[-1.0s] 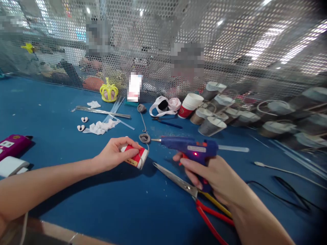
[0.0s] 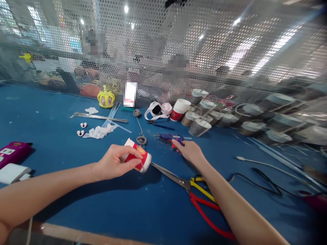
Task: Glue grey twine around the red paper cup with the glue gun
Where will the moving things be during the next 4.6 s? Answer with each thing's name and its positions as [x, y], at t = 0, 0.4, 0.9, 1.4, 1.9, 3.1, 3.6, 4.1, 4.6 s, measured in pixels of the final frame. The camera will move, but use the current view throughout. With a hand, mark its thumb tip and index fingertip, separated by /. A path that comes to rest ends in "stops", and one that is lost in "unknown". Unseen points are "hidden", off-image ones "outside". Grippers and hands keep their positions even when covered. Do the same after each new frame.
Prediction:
left hand: [138, 160]/[140, 160] [140, 166]/[142, 167] [140, 162]/[143, 159] [143, 159]/[142, 157] [141, 158]/[142, 156] [139, 160]/[141, 158] [138, 158]/[139, 156] [138, 150]/[139, 149] [138, 147]/[138, 146]
right hand: [172, 140]/[177, 150] [154, 142]/[150, 158] [148, 138]/[146, 143] [155, 135]/[154, 142] [156, 134]/[156, 142] [150, 141]/[151, 150] [147, 144]/[149, 152] [144, 145]/[146, 154] [142, 147]/[146, 155]

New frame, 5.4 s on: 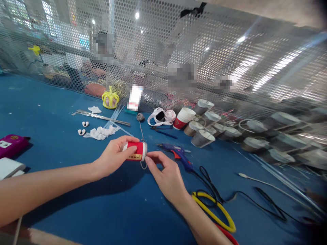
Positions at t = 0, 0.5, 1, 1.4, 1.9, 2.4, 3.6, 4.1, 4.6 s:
red paper cup: [135, 151] [136, 152] [137, 152] [140, 151] [138, 154] [141, 162] [137, 158] [135, 161] [134, 160]
blue glue gun: [177, 152] [177, 152] [177, 152] [177, 152] [177, 152] [177, 152] [176, 151] [181, 153] [175, 170]
grey twine: [144, 163] [143, 164] [145, 164] [146, 140] [145, 142] [144, 145] stops
left hand: [137, 147]/[139, 142] [136, 149]/[140, 144] [138, 151]/[141, 145] [140, 153]/[142, 138] [142, 154]/[144, 146] [142, 164]/[147, 160] [140, 157]/[142, 156] [137, 160]/[140, 160] [137, 157]/[139, 158]
right hand: [147, 157]/[145, 157] [147, 157]/[144, 160] [149, 157]/[146, 161] [152, 158]/[152, 163] [160, 154]/[154, 151] [166, 149]/[150, 148] [179, 159]/[182, 158] [174, 161]/[175, 163] [165, 175]/[174, 186]

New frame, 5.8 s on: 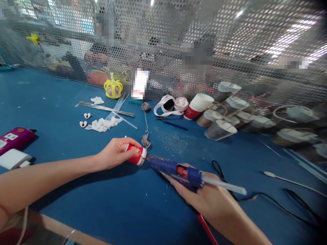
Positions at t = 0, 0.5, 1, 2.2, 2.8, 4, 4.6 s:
blue glue gun: [179, 173] [182, 172] [182, 172] [181, 163] [183, 170] [178, 177] [182, 171]
left hand: [137, 151]/[140, 150] [138, 153]/[141, 153] [138, 155]/[141, 155] [137, 159]/[141, 158] [138, 158]/[143, 157] [138, 154]/[140, 153] [138, 154]/[141, 154]
right hand: [173, 176]/[166, 176] [175, 174]/[169, 178] [175, 173]/[175, 183] [174, 170]/[178, 180] [173, 172]/[189, 193] [173, 181]/[174, 186] [175, 171]/[172, 179]

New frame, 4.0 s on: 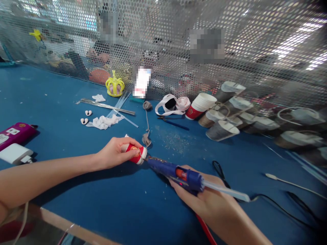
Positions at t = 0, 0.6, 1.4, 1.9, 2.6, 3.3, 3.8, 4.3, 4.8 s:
red paper cup: [136, 152] [136, 153] [137, 154] [136, 152] [140, 164] stops
blue glue gun: [178, 175] [182, 169] [181, 158] [191, 140] [192, 147] stops
grey twine: [147, 140] [147, 140] [147, 140] [147, 140] [144, 139] [140, 138] stops
left hand: [138, 151]/[140, 151] [138, 152]/[142, 152] [138, 154]/[141, 152] [136, 161]/[141, 159] [136, 179]/[144, 178] [142, 163]/[144, 157] [141, 164]/[144, 159] [139, 168]/[143, 165] [137, 168]/[140, 165]
right hand: [172, 179]/[173, 185] [175, 170]/[172, 177] [171, 164]/[184, 180] [189, 142]/[191, 152] [145, 145]/[131, 152] [168, 138]/[165, 146] [166, 137]/[164, 146] [161, 140]/[159, 148] [155, 144]/[155, 153]

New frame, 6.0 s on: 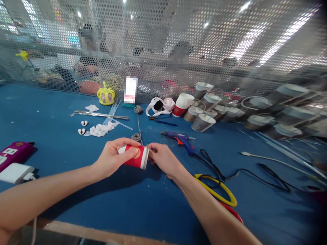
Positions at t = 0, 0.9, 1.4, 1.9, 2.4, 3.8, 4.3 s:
red paper cup: [135, 156] [133, 149] [133, 149] [133, 150] [132, 150] [131, 144] [137, 152]
left hand: [138, 149]/[138, 146] [136, 145]/[137, 141] [135, 146]/[137, 142] [135, 146]/[137, 142] [135, 145]/[136, 142] [133, 134]/[135, 127] [140, 152]/[144, 146]
right hand: [145, 150]/[145, 156] [146, 152]/[144, 156] [146, 152]/[144, 157] [146, 152]/[144, 157] [145, 154]/[143, 156] [145, 155]/[142, 160] [153, 145]/[144, 143]

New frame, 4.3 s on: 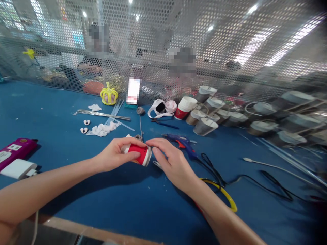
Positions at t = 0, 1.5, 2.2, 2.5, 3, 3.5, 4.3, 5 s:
blue glue gun: [182, 142] [181, 147] [179, 161] [179, 165] [177, 167] [176, 169] [178, 166] [179, 163]
right hand: [155, 147]/[146, 145] [172, 156]/[169, 156] [174, 164]/[166, 165] [175, 173]/[167, 169] [174, 172]/[168, 173] [175, 173]/[167, 176] [175, 171]/[168, 173] [178, 166]/[169, 169]

